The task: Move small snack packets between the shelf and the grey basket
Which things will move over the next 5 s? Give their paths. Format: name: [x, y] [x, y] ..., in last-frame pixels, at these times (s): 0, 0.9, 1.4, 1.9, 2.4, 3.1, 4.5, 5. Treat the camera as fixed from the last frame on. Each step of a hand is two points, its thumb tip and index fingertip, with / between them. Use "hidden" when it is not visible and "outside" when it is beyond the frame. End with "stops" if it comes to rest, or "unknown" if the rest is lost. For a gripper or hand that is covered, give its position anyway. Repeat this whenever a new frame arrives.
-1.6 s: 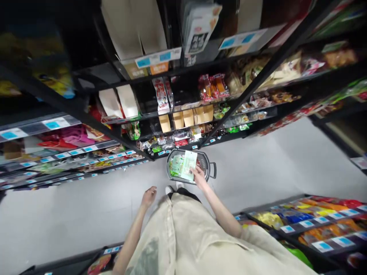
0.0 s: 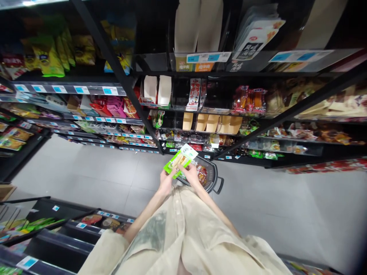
green and white snack packet: [181, 160] [180, 163] [178, 162] [180, 163] [175, 161] [168, 159] [172, 155] [172, 149]
left hand: [176, 168]/[173, 164] [179, 173]/[176, 169] [177, 173]/[175, 168] [174, 170]/[175, 170] [172, 169]/[173, 169] [174, 170]/[171, 168] [149, 181]/[147, 174] [148, 180]/[150, 171]
right hand: [177, 167]/[179, 165] [178, 170]/[181, 165] [178, 170]/[182, 170] [179, 170]/[180, 167] [175, 176]/[176, 179] [175, 167]/[174, 169] [171, 158]/[171, 159] [171, 152]/[171, 154]

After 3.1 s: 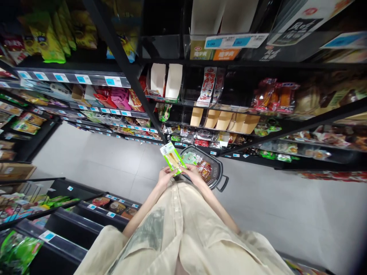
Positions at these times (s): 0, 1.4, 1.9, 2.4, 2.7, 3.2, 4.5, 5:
green and white snack packet: [173, 158] [177, 150] [177, 143] [181, 138] [181, 138] [181, 138] hidden hidden
green and white snack packet: hidden hidden hidden hidden [190, 159] [191, 159] [199, 152] [200, 157]
left hand: [179, 170]/[176, 168] [152, 174]/[151, 166] [152, 173]/[154, 164] [155, 167]/[157, 157] stops
right hand: [180, 168]/[179, 169] [176, 152]/[175, 154] [176, 146]/[176, 147] unknown

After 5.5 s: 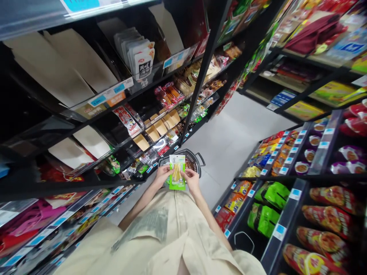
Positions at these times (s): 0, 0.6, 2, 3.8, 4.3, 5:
green and white snack packet: [177, 172] [179, 171] [173, 176] [145, 169] hidden hidden
left hand: [177, 171]/[175, 169] [178, 169]/[175, 167] [173, 164]/[173, 168] [143, 172]/[142, 172] [163, 212]/[160, 209] [161, 203]/[161, 199]
right hand: [179, 172]/[182, 171] [181, 171]/[184, 170] [181, 174]/[175, 173] [167, 207]/[167, 212] [169, 192]/[169, 195] [180, 175]/[181, 175]

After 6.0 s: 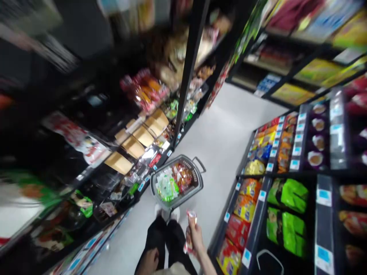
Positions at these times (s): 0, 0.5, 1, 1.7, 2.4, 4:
orange snack stick packet with red ends: [190, 231] [183, 262] outside outside outside [167, 97]
right hand: [189, 218]/[189, 229] [177, 260]/[180, 252] outside outside outside [262, 181]/[252, 179]

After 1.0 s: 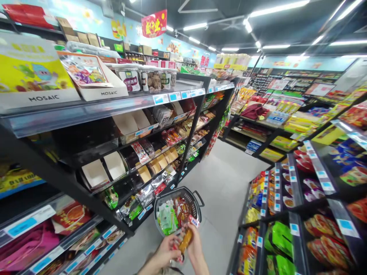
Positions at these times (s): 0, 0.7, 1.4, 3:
orange snack stick packet with red ends: [187, 238] [175, 264] [191, 201] [185, 139]
left hand: [183, 254]/[179, 240] outside [200, 213]/[197, 215] [189, 141]/[184, 140]
right hand: [188, 222]/[188, 225] [175, 235]/[178, 250] [227, 247]/[220, 244] [235, 194]/[232, 197]

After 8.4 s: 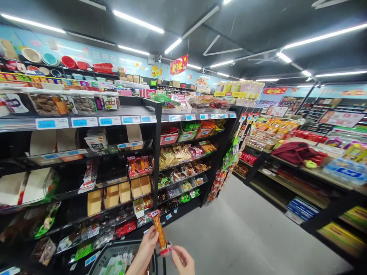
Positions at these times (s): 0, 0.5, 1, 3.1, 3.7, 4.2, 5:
orange snack stick packet with red ends: [160, 232] [136, 225] [148, 211] [134, 163] [133, 165] [133, 165] [138, 161]
left hand: [160, 232]/[159, 227] [140, 226]/[137, 227] [147, 222]/[146, 206] [132, 163]/[136, 161] [142, 172]/[145, 168] [142, 168]/[145, 165] [142, 160]/[144, 156]
right hand: [174, 251]/[172, 249] [174, 254]/[172, 253] [171, 254]/[169, 254] [178, 251]/[177, 254] [178, 251]/[178, 255] [178, 248]/[178, 251] [183, 244]/[183, 247]

